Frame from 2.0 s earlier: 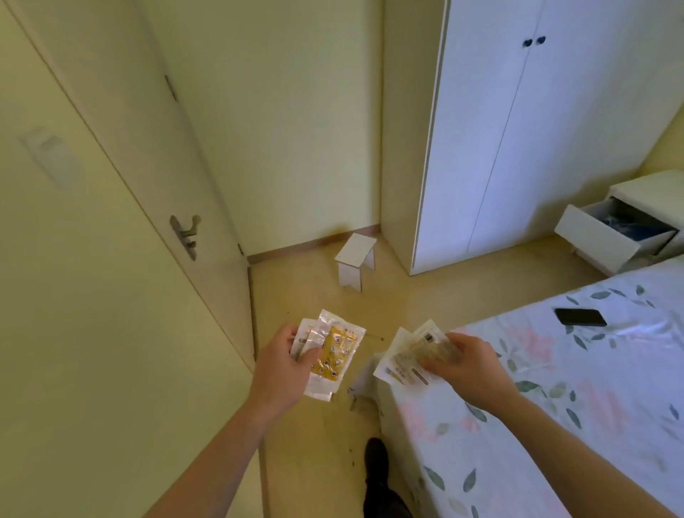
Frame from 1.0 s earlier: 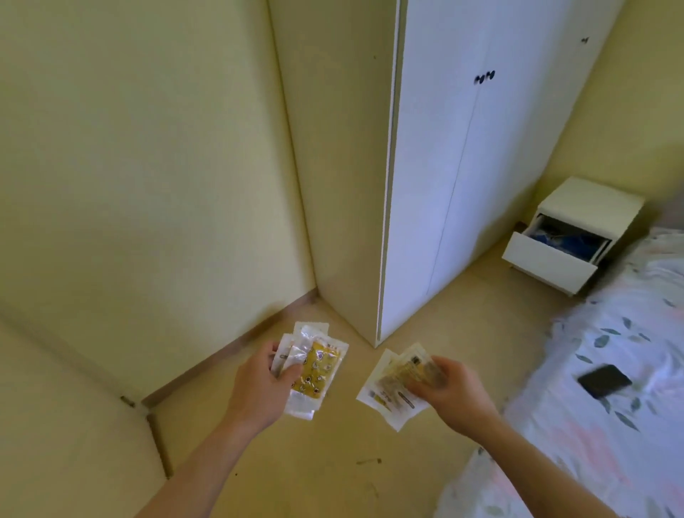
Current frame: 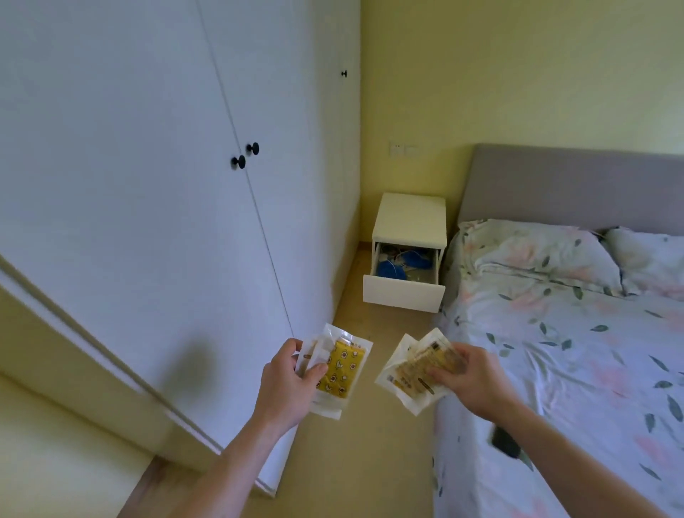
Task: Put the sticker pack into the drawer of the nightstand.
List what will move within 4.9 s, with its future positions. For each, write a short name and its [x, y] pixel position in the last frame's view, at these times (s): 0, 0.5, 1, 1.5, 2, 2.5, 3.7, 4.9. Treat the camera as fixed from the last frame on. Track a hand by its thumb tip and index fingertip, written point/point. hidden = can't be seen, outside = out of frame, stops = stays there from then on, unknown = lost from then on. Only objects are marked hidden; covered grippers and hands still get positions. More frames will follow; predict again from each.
bunch of yellow sticker packs: [338, 370] [356, 258] [388, 219] [383, 205] [385, 225] [386, 246] [392, 250] [374, 255]
bunch of white sticker packs: [418, 371] [426, 302] [453, 269] [439, 246] [423, 269] [417, 296] stops
left hand: [327, 361]/[314, 357] [351, 250]/[344, 249] [385, 215]/[379, 213] [380, 202]/[375, 202] [382, 223]/[379, 222] [384, 244]/[380, 244] [390, 250]/[387, 250] [371, 251]/[371, 256]
right hand: [428, 373]/[428, 359] [427, 285]/[429, 279] [459, 244]/[460, 241] [440, 221]/[442, 217] [427, 242]/[427, 242] [418, 269]/[417, 271] [404, 262]/[400, 258] [404, 270]/[403, 271]

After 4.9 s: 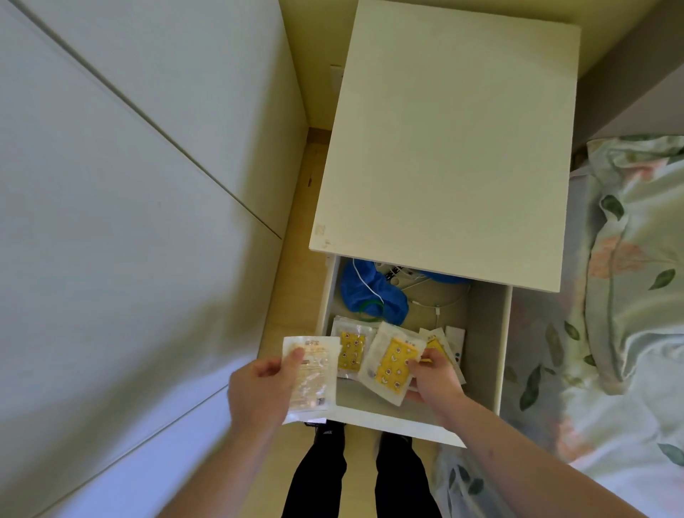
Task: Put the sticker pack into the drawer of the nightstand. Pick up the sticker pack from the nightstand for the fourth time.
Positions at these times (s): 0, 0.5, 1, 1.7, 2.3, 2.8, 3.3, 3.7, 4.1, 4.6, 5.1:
bunch of yellow sticker packs: [311, 377] [339, 371] [371, 356] [373, 351] [369, 354] [369, 354] hidden hidden hidden hidden hidden
single yellow sticker pack: [392, 363] [401, 346] hidden hidden hidden hidden hidden hidden hidden hidden hidden
left hand: [302, 349]/[301, 370] [322, 340]/[325, 363] [359, 335]/[360, 347] [349, 359]/[373, 326] [353, 365]/[369, 343] [460, 493]/[478, 438] unknown
right hand: [408, 361]/[407, 354] [376, 358]/[363, 361] [441, 366]/[436, 366] [440, 389]/[431, 337] [440, 387]/[436, 367] outside unknown

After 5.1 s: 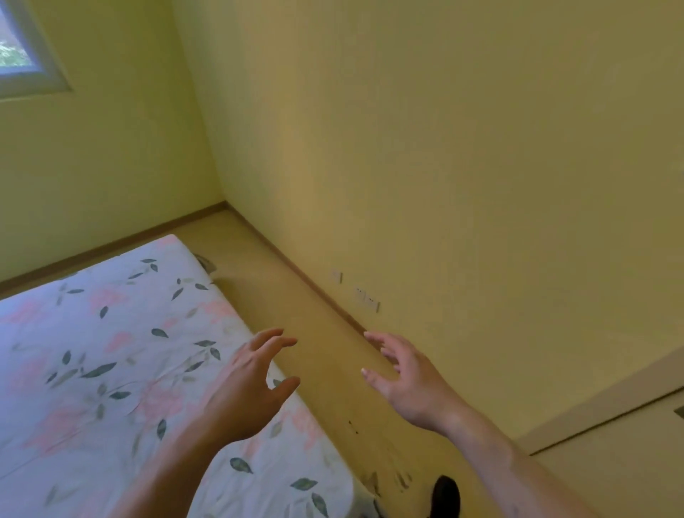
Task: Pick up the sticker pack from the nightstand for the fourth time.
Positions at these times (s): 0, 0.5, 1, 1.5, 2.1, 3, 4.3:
left hand: [301, 374]/[298, 336] [381, 262]/[366, 244] [294, 231]/[277, 219] [245, 156]/[237, 147] [179, 121]/[165, 115] [101, 93]/[90, 89] outside
right hand: [363, 367]/[364, 333] [423, 248]/[411, 229] [336, 202]/[321, 185] [281, 150]/[274, 139] [199, 105]/[187, 98] [123, 85]/[112, 79] outside

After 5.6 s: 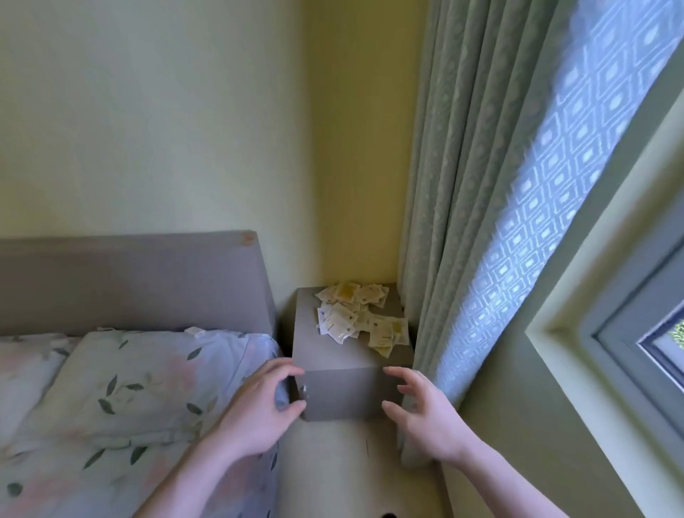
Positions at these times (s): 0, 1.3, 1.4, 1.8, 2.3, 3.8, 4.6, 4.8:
fanned bunch of clear sticker packs: [337, 324] [337, 324] [337, 324] [344, 328] [342, 325] [334, 303] [294, 303] [276, 328]
stack of white sticker packs: [387, 334] [387, 334] [387, 334] [383, 335] [385, 345] [387, 318] [333, 284] [313, 295]
left hand: [305, 398]/[306, 371] [329, 306]/[339, 292] [333, 310]/[343, 293] [327, 328]/[341, 315] [341, 325]/[336, 322] [338, 302]/[327, 308] [294, 304]/[292, 305] [275, 327]/[273, 328]
right hand: [385, 402]/[385, 370] [384, 318]/[389, 318] [383, 324]/[388, 323] [374, 329]/[390, 331] [380, 341]/[393, 339] [383, 317]/[386, 314] [337, 286]/[336, 274] [321, 298]/[315, 289]

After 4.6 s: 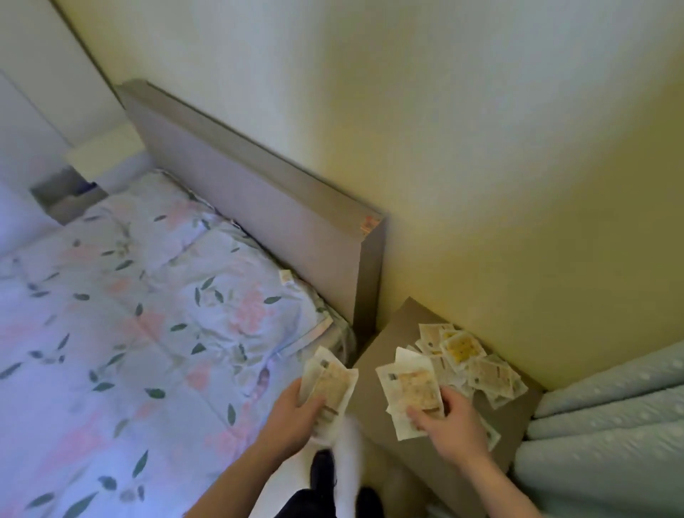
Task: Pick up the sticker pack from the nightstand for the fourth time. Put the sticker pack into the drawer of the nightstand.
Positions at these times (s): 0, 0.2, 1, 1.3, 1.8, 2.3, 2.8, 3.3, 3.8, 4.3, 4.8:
fanned bunch of clear sticker packs: [328, 391] [265, 429] outside hidden hidden hidden hidden hidden hidden outside outside
stack of white sticker packs: [411, 392] [362, 398] outside outside hidden hidden hidden hidden hidden outside outside
left hand: [325, 395]/[327, 389] [263, 428]/[266, 421] outside unknown
right hand: [407, 411]/[417, 394] [360, 424]/[365, 399] outside outside unknown

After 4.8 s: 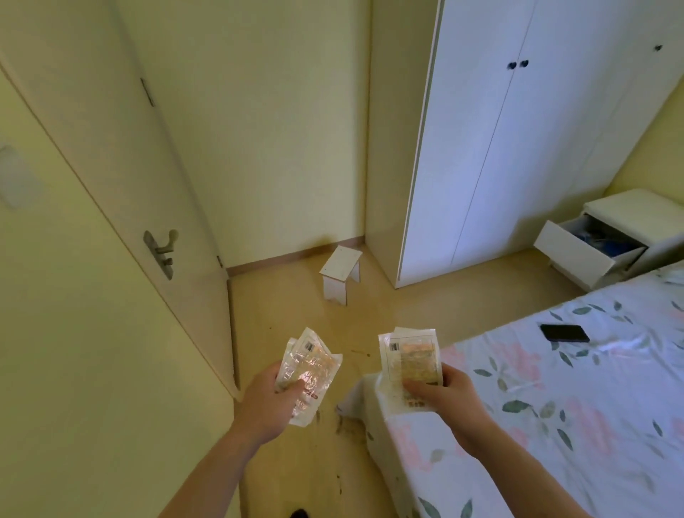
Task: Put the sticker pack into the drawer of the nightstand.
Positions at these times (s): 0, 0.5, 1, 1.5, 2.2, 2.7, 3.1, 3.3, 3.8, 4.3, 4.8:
fanned bunch of clear sticker packs: [310, 374] [344, 243] [390, 190] [443, 167] [517, 152] [564, 152] [588, 170] [590, 181] [585, 217] [577, 232] [576, 229]
stack of white sticker packs: [410, 367] [422, 265] [443, 213] [478, 187] [555, 169] [618, 158] [646, 171] [644, 184] [626, 221] [603, 243] [598, 244]
left hand: [301, 381]/[309, 369] [339, 246]/[344, 243] [385, 191]/[389, 191] [439, 167]/[441, 167] [513, 151]/[514, 151] [562, 148]/[561, 150] [589, 166]/[586, 170] [590, 177]/[588, 180] [584, 213]/[581, 216] [573, 231]/[572, 231] [573, 228]/[570, 228]
right hand: [407, 387]/[405, 369] [416, 274]/[418, 268] [435, 218]/[439, 217] [470, 189]/[475, 189] [548, 171]/[553, 171] [610, 159]/[615, 160] [638, 171]/[641, 173] [635, 183]/[638, 186] [620, 219]/[623, 221] [600, 241]/[602, 245] [594, 243]/[598, 244]

